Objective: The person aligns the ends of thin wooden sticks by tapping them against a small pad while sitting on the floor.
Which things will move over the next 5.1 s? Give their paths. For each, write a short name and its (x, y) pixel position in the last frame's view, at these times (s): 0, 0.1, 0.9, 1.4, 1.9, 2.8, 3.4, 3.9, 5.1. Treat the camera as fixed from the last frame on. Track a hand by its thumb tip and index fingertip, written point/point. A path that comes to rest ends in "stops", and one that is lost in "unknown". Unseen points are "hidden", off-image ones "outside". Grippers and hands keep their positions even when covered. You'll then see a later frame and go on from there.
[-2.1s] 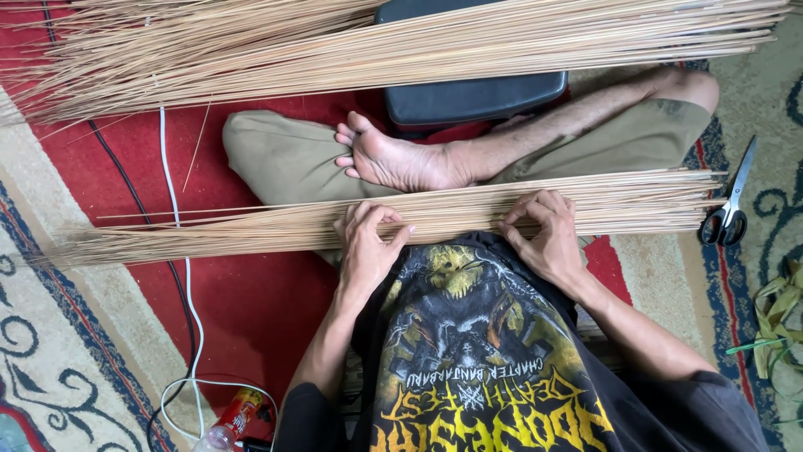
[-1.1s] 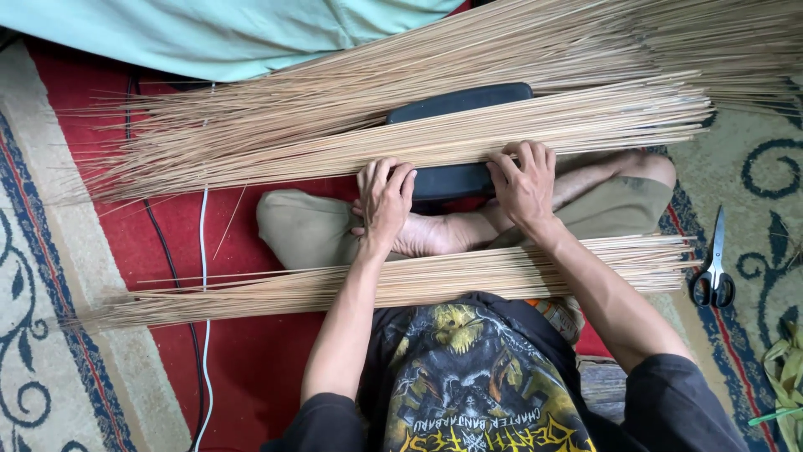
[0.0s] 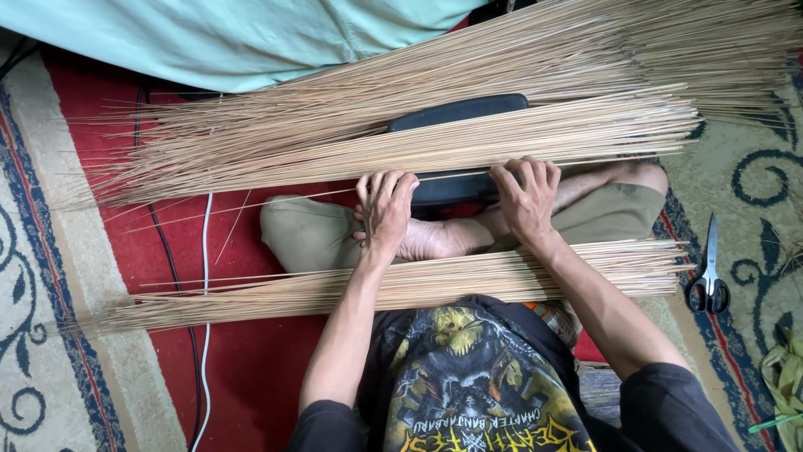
left hand: (419, 182)/(416, 177) (419, 193)/(415, 187) (414, 298)/(413, 295) (417, 297)/(408, 298) (418, 294)/(401, 290) (418, 274)/(406, 268) (420, 181)/(418, 178) (425, 175)/(421, 173) (411, 236)/(407, 230)
right hand: (491, 170)/(493, 169) (493, 180)/(496, 178) (495, 291)/(496, 286) (493, 293)/(499, 290) (494, 293)/(503, 288) (491, 271)/(501, 269) (496, 170)/(501, 165) (495, 164)/(497, 165) (494, 224)/(497, 222)

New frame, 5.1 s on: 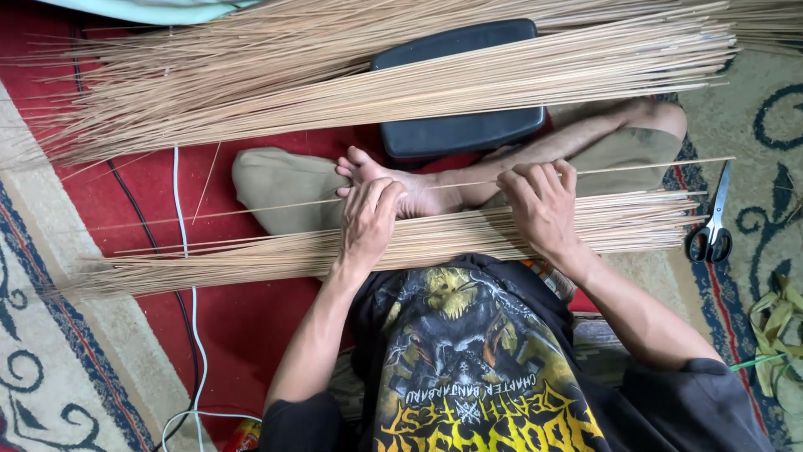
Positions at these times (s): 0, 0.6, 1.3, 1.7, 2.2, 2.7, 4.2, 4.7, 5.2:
thin wooden stick: hidden hidden hidden hidden hidden hidden (418, 122) (421, 175) (417, 228)
left hand: (406, 192)/(402, 186) (409, 252)/(399, 253) (412, 255)/(391, 257) (411, 256)/(389, 253) (411, 256)/(391, 251) (406, 219)/(389, 219) (415, 125)/(409, 121) (411, 178)/(408, 170) (408, 237)/(403, 229)
right hand: (498, 178)/(502, 176) (492, 245)/(502, 241) (495, 249)/(508, 246) (492, 252)/(508, 240) (493, 251)/(507, 244) (496, 196)/(506, 194) (493, 112)/(499, 114) (503, 171)/(503, 166) (494, 229)/(494, 225)

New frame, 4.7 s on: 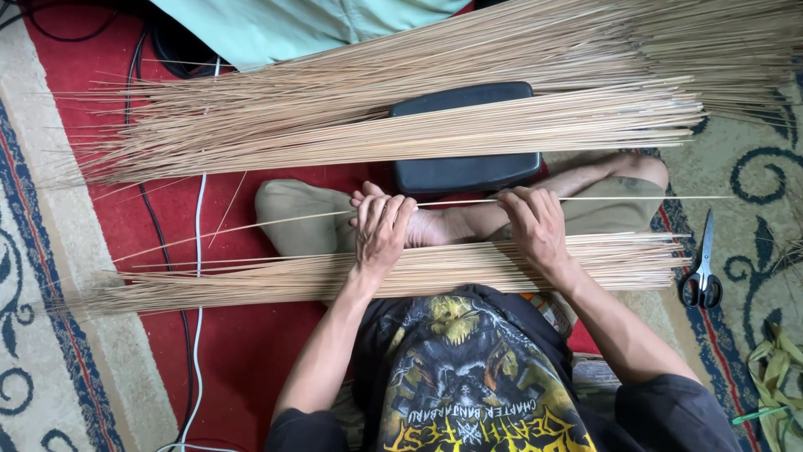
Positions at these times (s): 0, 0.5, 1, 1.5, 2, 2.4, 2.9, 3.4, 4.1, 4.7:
thin wooden stick: (424, 203) (420, 253) hidden hidden hidden hidden hidden hidden hidden hidden
left hand: (415, 206)/(411, 199) (411, 261)/(406, 254) (410, 281)/(400, 283) (412, 280)/(395, 283) (382, 212)/(370, 201) (375, 178)/(378, 175) (375, 190)/(378, 187) (359, 196)/(361, 195) (383, 175)/(385, 168) (383, 173)/(389, 167)
right hand: (500, 201)/(500, 196) (492, 254)/(493, 251) (484, 275)/(494, 276) (487, 278)/(499, 278) (455, 224)/(464, 223) (409, 183)/(415, 142) (406, 177)/(416, 132) (410, 169)/(417, 133) (469, 171)/(477, 163) (493, 162)/(501, 161)

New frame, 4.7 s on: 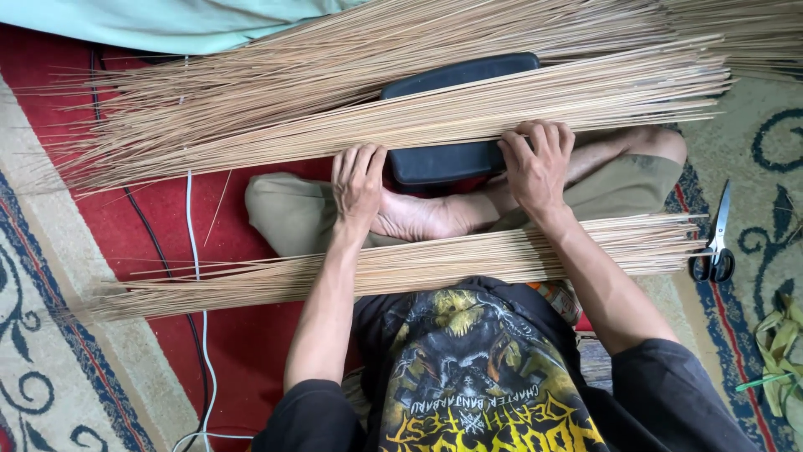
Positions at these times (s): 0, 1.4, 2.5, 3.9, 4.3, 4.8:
thin wooden stick: hidden (399, 188) (406, 199) (418, 207) (434, 220) (443, 219)
left hand: (382, 152)/(388, 146) (395, 193)/(396, 185) (405, 208)/(407, 199) (415, 207)/(418, 200) (433, 223)/(436, 220) (435, 228)/(439, 217)
right hand: (496, 138)/(505, 137) (507, 155)/(503, 175) (478, 206)/(493, 196) (488, 190)/(491, 195) (479, 189)/(479, 194) (483, 184)/(481, 187)

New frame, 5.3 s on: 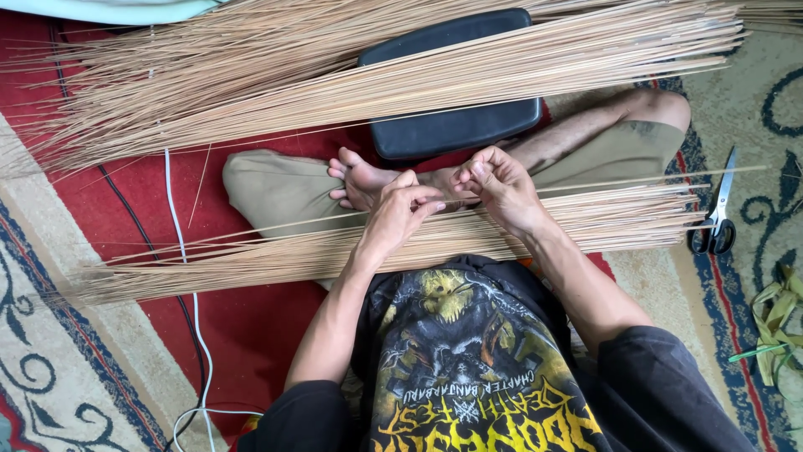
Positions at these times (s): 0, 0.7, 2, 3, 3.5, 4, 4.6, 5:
thin wooden stick: (442, 201) (449, 200) (441, 206) (443, 201) (431, 224) hidden hidden hidden
left hand: (438, 206)/(440, 199) (433, 198)/(436, 197) (333, 150)/(334, 151) (407, 208)/(411, 205) (367, 233)/(372, 231) (383, 242)/(379, 232) (409, 240)/(411, 230) (425, 241)/(413, 210)
right hand: (475, 161)/(474, 165) (482, 160)/(478, 164) (462, 199)/(465, 180) (494, 205)/(493, 197) (497, 222)/(501, 215) (493, 232)/(497, 222) (490, 231)/(493, 226) (485, 233)/(489, 221)

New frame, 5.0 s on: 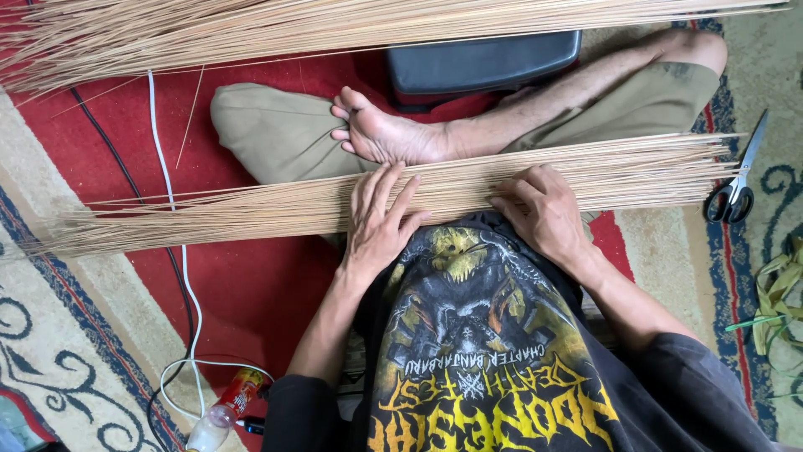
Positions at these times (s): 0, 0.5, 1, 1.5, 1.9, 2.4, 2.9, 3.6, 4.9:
thin wooden stick: hidden hidden hidden hidden (421, 42) (431, 84) (426, 181) hidden hidden
left hand: (430, 208)/(419, 174) (437, 214)/(413, 161) (397, 58)/(401, 51) (401, 53)/(400, 51) (403, 46)/(397, 46) (389, 90)/(388, 87) (388, 189)/(389, 183) (397, 207)/(393, 206) (403, 197)/(400, 197)
right hand: (493, 202)/(499, 190) (473, 206)/(488, 153) (517, 44)/(522, 41) (515, 30)/(517, 33) (514, 30)/(524, 34) (511, 75)/(517, 72) (505, 176)/(509, 172) (504, 203)/(509, 199) (496, 195)/(499, 190)

